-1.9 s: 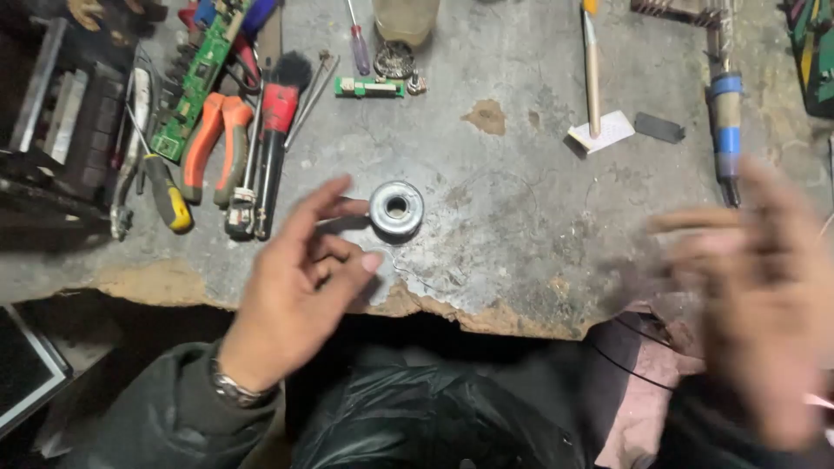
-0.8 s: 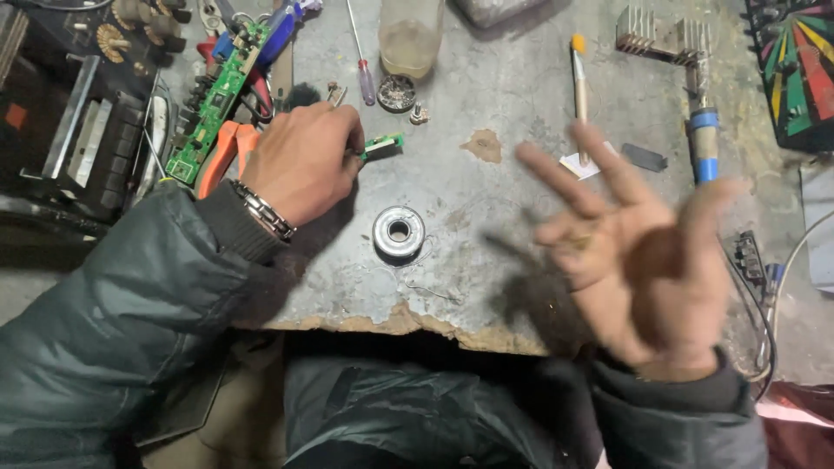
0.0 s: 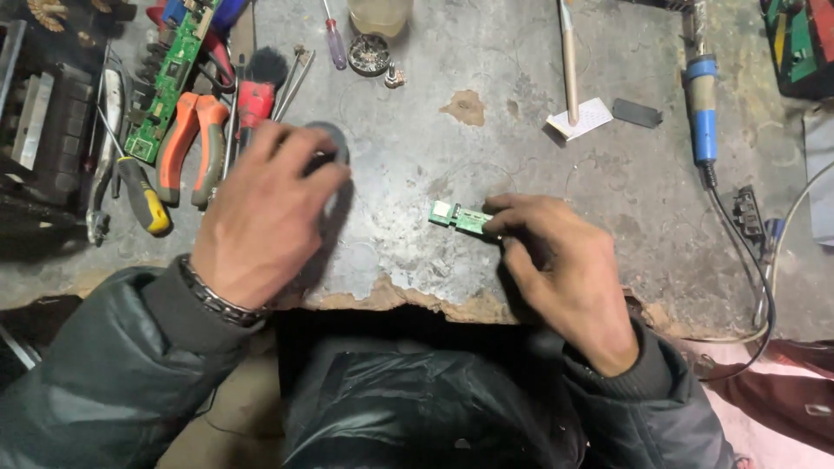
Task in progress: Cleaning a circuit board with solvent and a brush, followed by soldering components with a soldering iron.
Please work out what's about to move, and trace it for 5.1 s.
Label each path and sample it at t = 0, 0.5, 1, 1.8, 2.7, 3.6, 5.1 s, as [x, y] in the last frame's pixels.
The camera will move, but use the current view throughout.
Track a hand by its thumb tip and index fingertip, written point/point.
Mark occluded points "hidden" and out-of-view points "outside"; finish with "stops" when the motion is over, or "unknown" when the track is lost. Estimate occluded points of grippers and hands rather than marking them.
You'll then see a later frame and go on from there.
wooden-handled brush with orange bristles: [569, 55] [569, 55] [569, 55] [568, 68] [586, 229] [589, 225] [590, 221]
clear plastic solvent bottle with red cap: [379, 13] [379, 13] [379, 13] [379, 13] hidden [404, 123] outside
left hand: [320, 183]/[337, 172] [420, 242]/[421, 200] [440, 235]/[435, 203] [436, 242]/[424, 198] [414, 27]/outside [316, 111]/[417, 71] [366, 48]/outside
right hand: [517, 247]/[491, 231] [538, 275]/[525, 275] [514, 264]/[500, 227] [555, 89]/[569, 71] [596, 231]/[598, 216] stops

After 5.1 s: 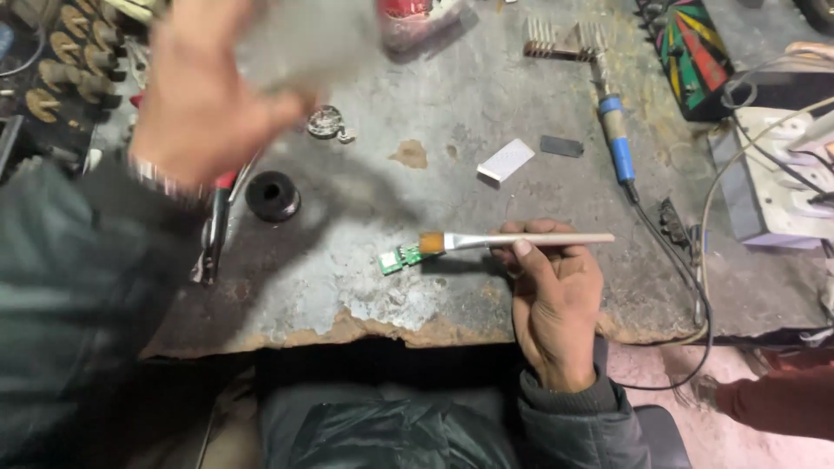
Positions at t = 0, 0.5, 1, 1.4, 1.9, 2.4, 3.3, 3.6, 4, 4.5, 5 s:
wooden-handled brush with orange bristles: [516, 240] [512, 250] [525, 245] [546, 247] [508, 258] [486, 273] [472, 276] [460, 271] [444, 275] [451, 279] [447, 287]
clear plastic solvent bottle with red cap: [306, 39] [303, 60] [300, 77] stops
right hand: [521, 244]/[528, 232] [511, 252]/[520, 241] [528, 247]/[538, 235] [530, 244]/[546, 232] [475, 262]/[491, 246] [456, 275]/[470, 262] [443, 277]/[456, 258] [433, 280]/[440, 257] [417, 284]/[423, 266] [419, 284]/[428, 268] [417, 285]/[427, 273]

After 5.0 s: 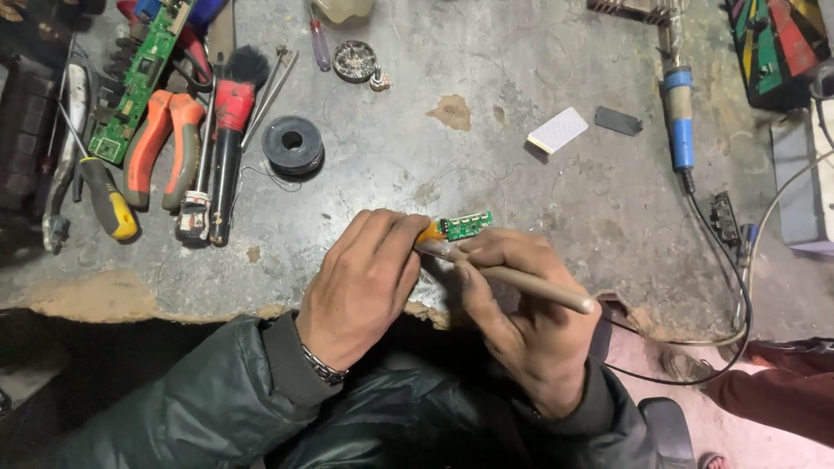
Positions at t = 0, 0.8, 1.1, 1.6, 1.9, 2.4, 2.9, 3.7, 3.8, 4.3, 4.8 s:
wooden-handled brush with orange bristles: [506, 274] [590, 268] [615, 255] [587, 231] [547, 234] [565, 235] [577, 240] [528, 194] [532, 204] [579, 184] [578, 196]
left hand: [418, 249]/[425, 221] [426, 244]/[428, 219] [429, 247]/[429, 221] [431, 251]/[428, 222] [427, 252]/[424, 229] [418, 252]/[422, 239] [407, 254]/[415, 252] [430, 257]/[433, 208] [430, 257]/[436, 215] stops
right hand: [469, 268]/[483, 255] [543, 254]/[576, 251] [566, 243]/[598, 233] [538, 233]/[559, 216] [490, 236]/[511, 222] [502, 238]/[522, 221] [516, 236]/[531, 222] [486, 228]/[504, 200] [492, 227]/[510, 203] [527, 193]/[550, 183] [518, 203]/[541, 193]

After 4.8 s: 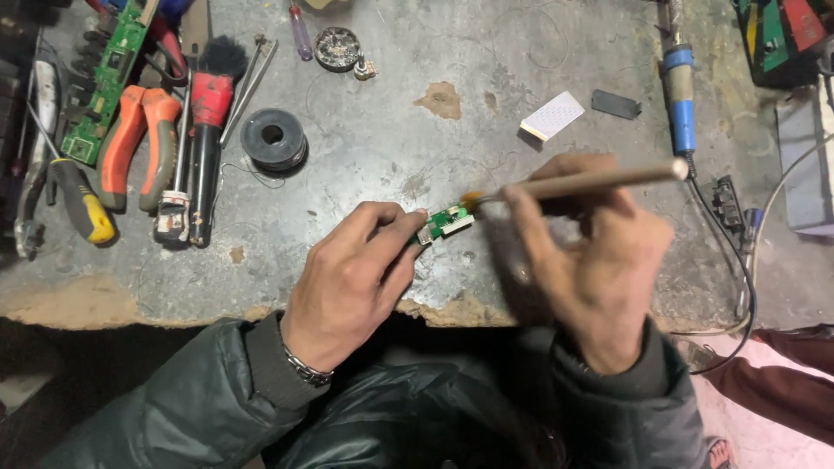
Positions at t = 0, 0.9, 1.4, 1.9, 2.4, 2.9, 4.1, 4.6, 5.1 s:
wooden-handled brush with orange bristles: [571, 184] [545, 212] [535, 228] [622, 214] [585, 217] [605, 194] [625, 234] [607, 242] [524, 242]
left hand: [415, 250]/[422, 210] [413, 247]/[420, 197] [414, 250]/[422, 202] [415, 249]/[421, 214] [415, 245]/[420, 210] [415, 247]/[420, 214] [417, 239]/[419, 210] [401, 233]/[420, 194] [406, 243]/[410, 211]
right hand: [508, 192]/[533, 182] [484, 222]/[511, 204] [478, 231]/[508, 210] [543, 218]/[572, 199] [524, 215]/[550, 203] [518, 199]/[555, 183] [539, 213]/[572, 204] [535, 224]/[567, 213] [464, 243]/[495, 224]

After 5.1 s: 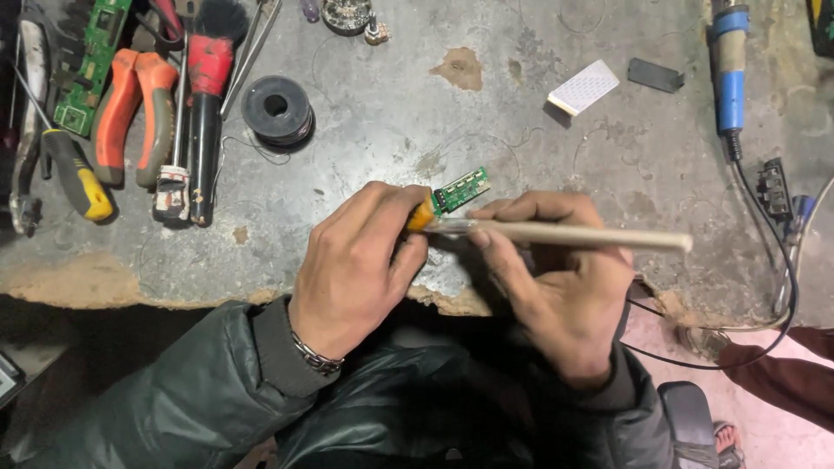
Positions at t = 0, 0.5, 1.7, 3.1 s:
small green circuit board: [453, 194] [456, 197] [470, 217] [465, 219]
wooden-handled brush with orange bristles: [547, 233] [554, 243] [657, 224] [656, 200]
left hand: [416, 230]/[421, 195] [419, 227]/[426, 197] [427, 247]/[441, 196] [437, 238]/[438, 190]
right hand: [480, 232]/[515, 213] [496, 229]/[521, 213] [569, 225]/[611, 200] [562, 190]/[600, 172]

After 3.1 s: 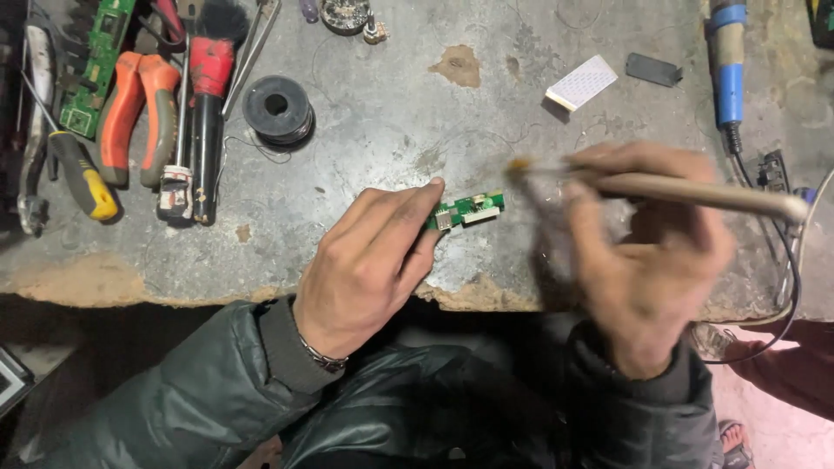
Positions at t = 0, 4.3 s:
wooden-handled brush with orange bristles: [654, 188] [525, 175]
right hand: [561, 180]/[598, 161] outside

